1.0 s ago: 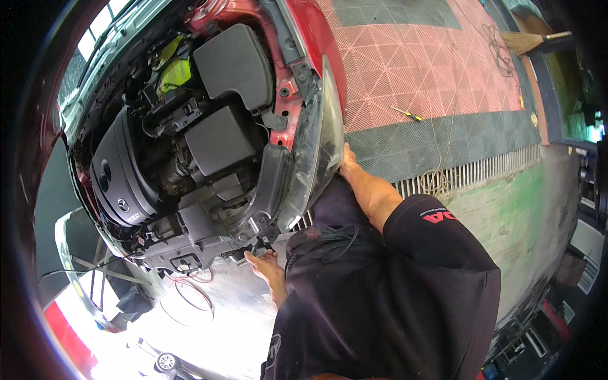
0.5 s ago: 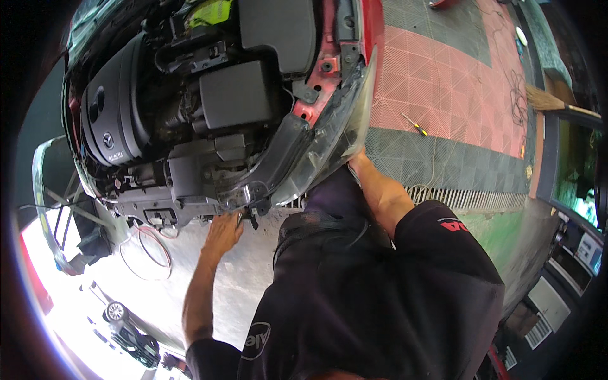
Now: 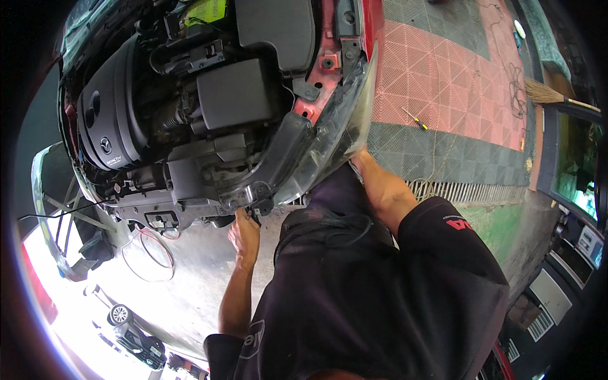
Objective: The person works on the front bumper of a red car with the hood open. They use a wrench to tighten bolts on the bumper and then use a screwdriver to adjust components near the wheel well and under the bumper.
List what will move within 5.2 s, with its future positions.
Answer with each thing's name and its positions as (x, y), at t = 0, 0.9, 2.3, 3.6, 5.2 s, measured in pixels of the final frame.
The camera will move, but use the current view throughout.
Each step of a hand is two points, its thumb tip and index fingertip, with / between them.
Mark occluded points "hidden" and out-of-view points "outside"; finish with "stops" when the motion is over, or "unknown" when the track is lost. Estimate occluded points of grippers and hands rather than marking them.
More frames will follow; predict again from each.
metal socket wrench: (253, 218) (244, 242) (341, 312) (350, 280) (279, 317)
left hand: (249, 219)/(242, 208) (237, 239)/(238, 240) (346, 306)/(345, 308) (355, 277)/(354, 284) (278, 321)/(282, 317)
right hand: (360, 129)/(345, 134) (384, 165)/(377, 170) (356, 114)/(340, 118) (417, 188)/(415, 189) (209, 286)/(213, 287)

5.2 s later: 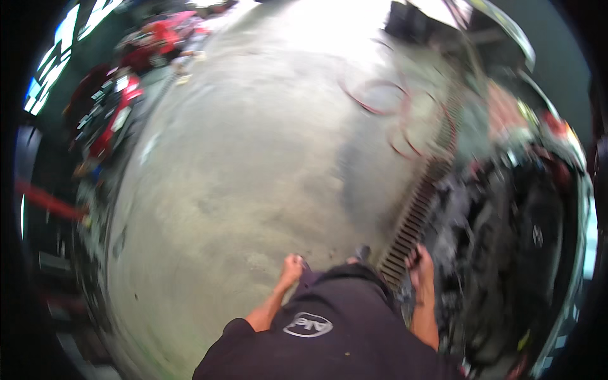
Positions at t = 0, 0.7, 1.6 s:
metal socket wrench: (303, 262) (436, 131) (485, 95)
left hand: (299, 258)/(299, 263) (426, 125)/(429, 129) (482, 90)/(483, 93)
right hand: (419, 253)/(415, 255) (479, 144)/(472, 144) (500, 106)/(495, 106)

